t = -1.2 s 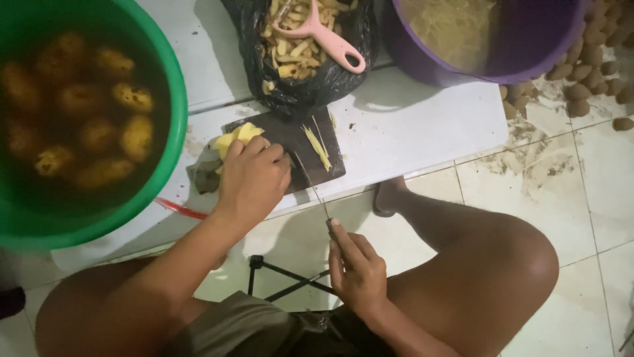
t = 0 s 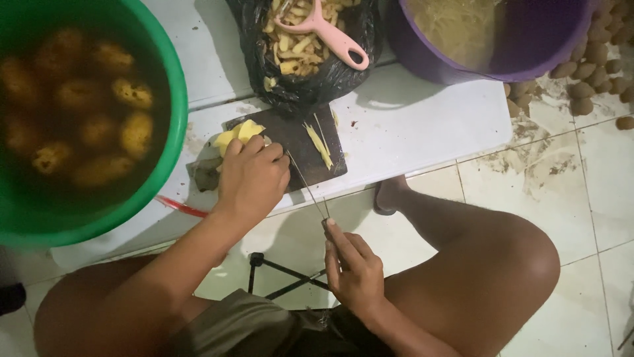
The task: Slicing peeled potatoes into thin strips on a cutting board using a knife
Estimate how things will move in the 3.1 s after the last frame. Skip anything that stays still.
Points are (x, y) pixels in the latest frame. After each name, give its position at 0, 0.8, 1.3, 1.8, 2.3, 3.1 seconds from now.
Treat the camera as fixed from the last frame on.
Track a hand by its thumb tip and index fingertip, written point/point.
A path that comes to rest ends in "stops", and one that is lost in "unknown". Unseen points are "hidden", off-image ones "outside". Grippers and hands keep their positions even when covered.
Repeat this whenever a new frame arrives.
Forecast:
kitchen knife: (317, 205) (323, 204) (314, 203) (325, 206) (328, 197) (345, 202)
thin potato strip: hidden hidden hidden hidden (297, 153) (311, 141)
left hand: (280, 160)/(274, 176) (277, 163)/(273, 176) (278, 164)/(273, 175) (271, 160)/(273, 176) (273, 184)/(292, 165) (279, 176)/(299, 128)
right hand: (332, 243)/(330, 222) (338, 243)/(338, 222) (330, 244)/(329, 223) (345, 246)/(340, 230) (347, 232)/(334, 218) (364, 237)/(358, 224)

